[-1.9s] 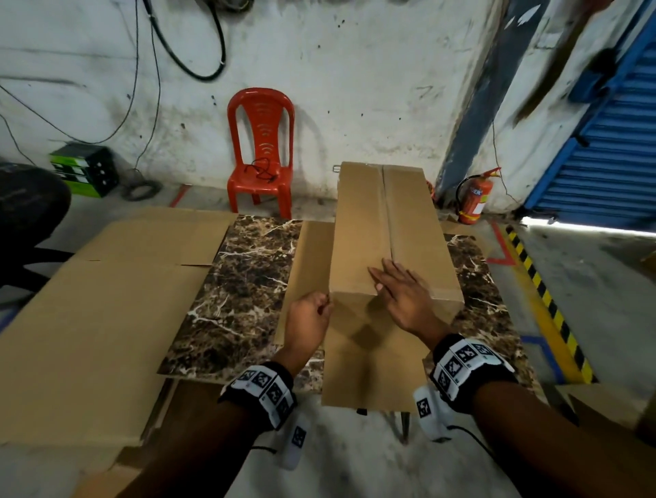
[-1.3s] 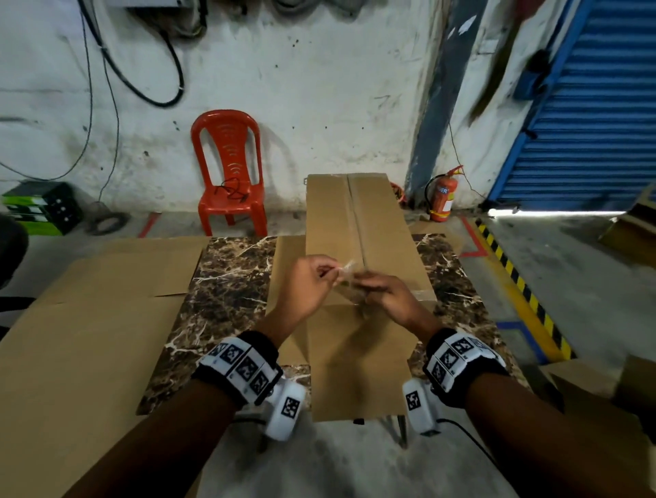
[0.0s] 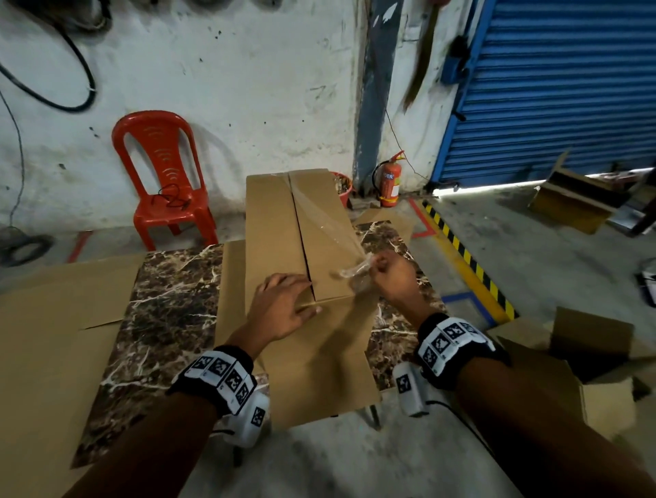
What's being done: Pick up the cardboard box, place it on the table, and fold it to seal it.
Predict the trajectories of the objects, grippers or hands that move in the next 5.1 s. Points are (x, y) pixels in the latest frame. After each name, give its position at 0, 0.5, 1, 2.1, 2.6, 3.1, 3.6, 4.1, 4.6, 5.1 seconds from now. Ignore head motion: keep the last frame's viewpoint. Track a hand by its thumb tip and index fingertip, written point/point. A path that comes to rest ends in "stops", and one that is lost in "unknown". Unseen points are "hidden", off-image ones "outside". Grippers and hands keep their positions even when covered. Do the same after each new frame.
long brown cardboard box: (305, 282) (305, 276) (318, 271) (295, 254) (298, 251) (303, 266) (336, 270) (331, 277) (325, 278) (335, 273)
clear packing tape strip: (343, 246) (364, 254) (374, 229) (311, 218) (297, 235) (306, 245) (299, 228) (232, 210) (244, 248) (234, 246)
left hand: (319, 307)/(312, 279) (323, 302)/(317, 279) (313, 277)/(290, 266) (251, 235)/(251, 241) (247, 198)/(238, 194) (217, 233)/(198, 235) (247, 269)/(217, 271) (234, 300)/(227, 295) (230, 306)/(229, 315) (142, 234)/(137, 235)
right hand: (371, 268)/(369, 266) (385, 280)/(377, 270) (409, 235)/(402, 240) (318, 215)/(331, 212) (298, 240)/(303, 228) (307, 243)/(306, 237) (305, 221)/(313, 220) (231, 208)/(228, 183) (248, 256)/(247, 236) (236, 252)/(246, 249)

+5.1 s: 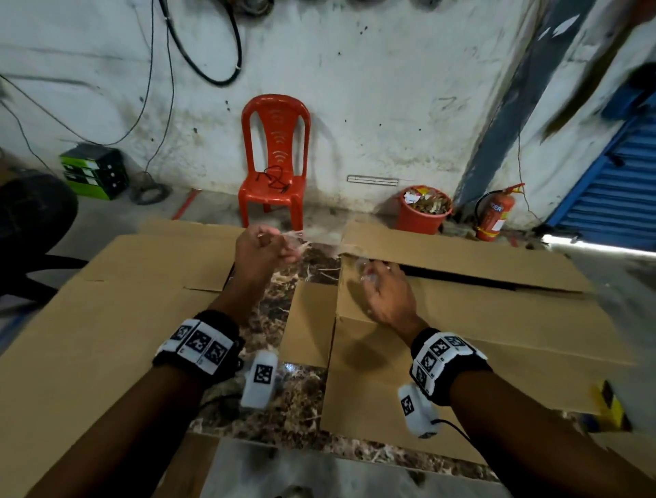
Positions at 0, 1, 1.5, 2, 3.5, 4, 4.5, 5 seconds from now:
long brown cardboard box: (466, 334) (453, 287) (453, 287) (457, 281) (463, 321) stops
clear packing tape strip: (364, 271) (341, 220) (353, 212) (381, 199) (401, 196) (466, 254) outside outside
left hand: (283, 236)/(280, 236) (320, 208)/(324, 210) (332, 205)/(337, 201) (365, 250)/(362, 246) (373, 196)/(382, 200) (444, 237)/(456, 241) outside outside
right hand: (363, 277)/(367, 272) (349, 213)/(355, 222) (360, 220)/(363, 220) (393, 203)/(393, 202) (402, 209)/(413, 204) (501, 285)/(513, 263) outside outside

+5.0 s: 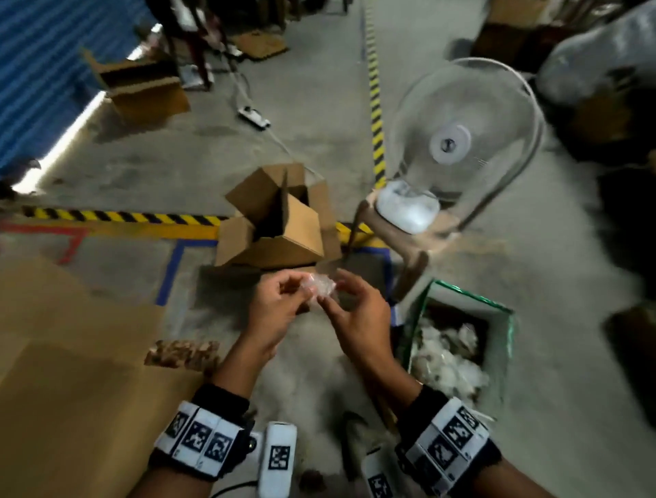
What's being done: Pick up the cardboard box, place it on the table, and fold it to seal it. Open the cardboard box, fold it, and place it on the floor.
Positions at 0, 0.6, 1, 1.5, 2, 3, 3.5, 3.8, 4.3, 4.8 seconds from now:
long brown cardboard box: (67, 380) (67, 380) (67, 380) (67, 380) (67, 380) outside outside outside outside outside
clear packing tape strip: (320, 285) (490, 310) (474, 321) (515, 316) hidden hidden hidden hidden hidden hidden
left hand: (313, 288)/(314, 279) (470, 292)/(462, 281) (450, 300)/(449, 293) (403, 270)/(391, 252) (65, 480)/(45, 449) outside outside outside outside outside
right hand: (316, 295)/(331, 273) (498, 318)/(502, 317) (480, 334)/(482, 318) (449, 282)/(452, 265) (196, 409)/(190, 365) outside outside outside outside outside

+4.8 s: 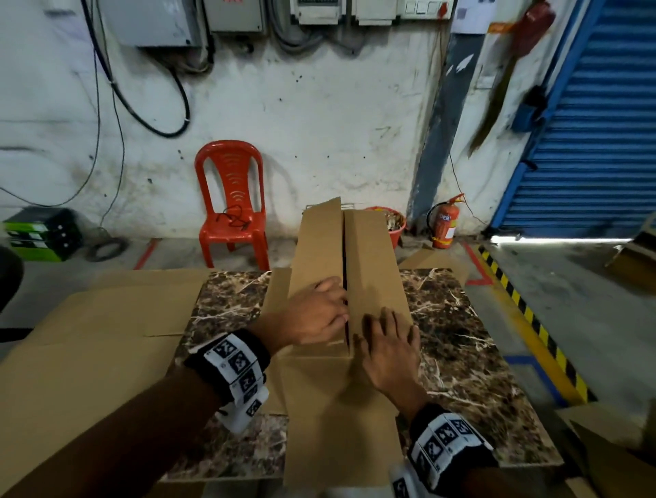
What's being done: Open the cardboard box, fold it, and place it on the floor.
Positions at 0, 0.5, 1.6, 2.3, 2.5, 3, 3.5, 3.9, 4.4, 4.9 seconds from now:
long brown cardboard box: (343, 323) (320, 324) (343, 325) (344, 327) (342, 323) (345, 334) (355, 318) (339, 267) (336, 276) (334, 267)
left hand: (345, 318)/(344, 321) (275, 304)/(256, 302) (312, 331)/(307, 311) (325, 299)/(312, 310) (323, 275)/(314, 291) (308, 420)/(296, 350) (318, 287)/(304, 268) (333, 235)/(322, 231) (352, 246)/(344, 243) (345, 224)/(346, 208)
right hand: (360, 334)/(367, 318) (341, 339)/(369, 317) (458, 341)/(448, 324) (439, 344)/(433, 337) (445, 315)/(438, 319) (400, 401)/(402, 352) (409, 300)/(409, 278) (370, 229)/(377, 219) (380, 256)/(388, 230) (381, 254)/(389, 231)

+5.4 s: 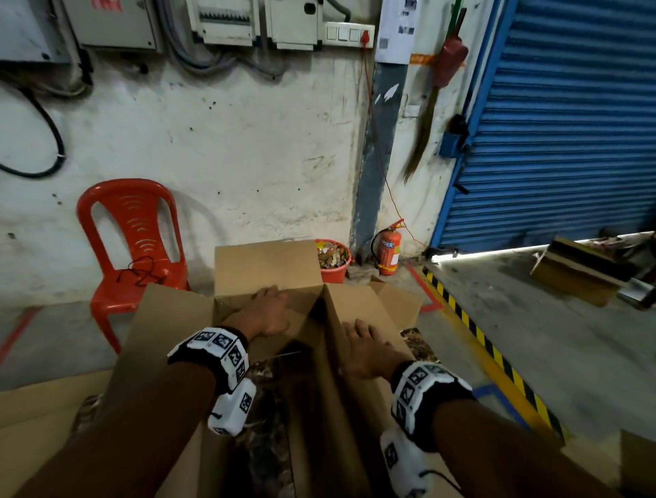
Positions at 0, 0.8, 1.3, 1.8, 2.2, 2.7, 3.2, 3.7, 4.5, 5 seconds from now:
long brown cardboard box: (277, 375) outside hidden hidden hidden outside outside outside hidden hidden
left hand: (286, 321)/(286, 292) outside outside unknown
right hand: (338, 368)/(347, 323) outside outside outside outside outside outside outside outside unknown

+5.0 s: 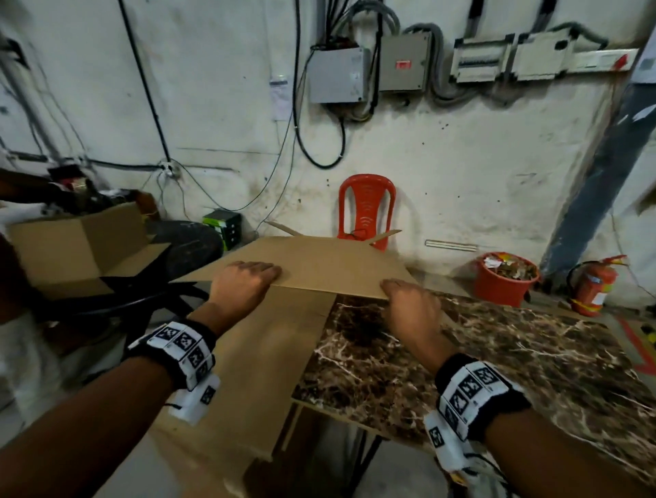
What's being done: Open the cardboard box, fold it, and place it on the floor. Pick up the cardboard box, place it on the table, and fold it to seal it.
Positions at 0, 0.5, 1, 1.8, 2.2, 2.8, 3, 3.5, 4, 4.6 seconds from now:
long brown cardboard box: (313, 265) (239, 282) (233, 322) (289, 333) (289, 333) hidden hidden hidden hidden hidden
left hand: (268, 285)/(273, 281) (195, 308)/(205, 304) (199, 384)/(210, 365) (432, 368)/(437, 341) outside outside outside outside outside (606, 277)/(611, 276)
right hand: (393, 303)/(380, 288) (275, 314)/(269, 298) (243, 383)/(248, 369) (474, 402)/(500, 375) outside outside outside outside outside outside

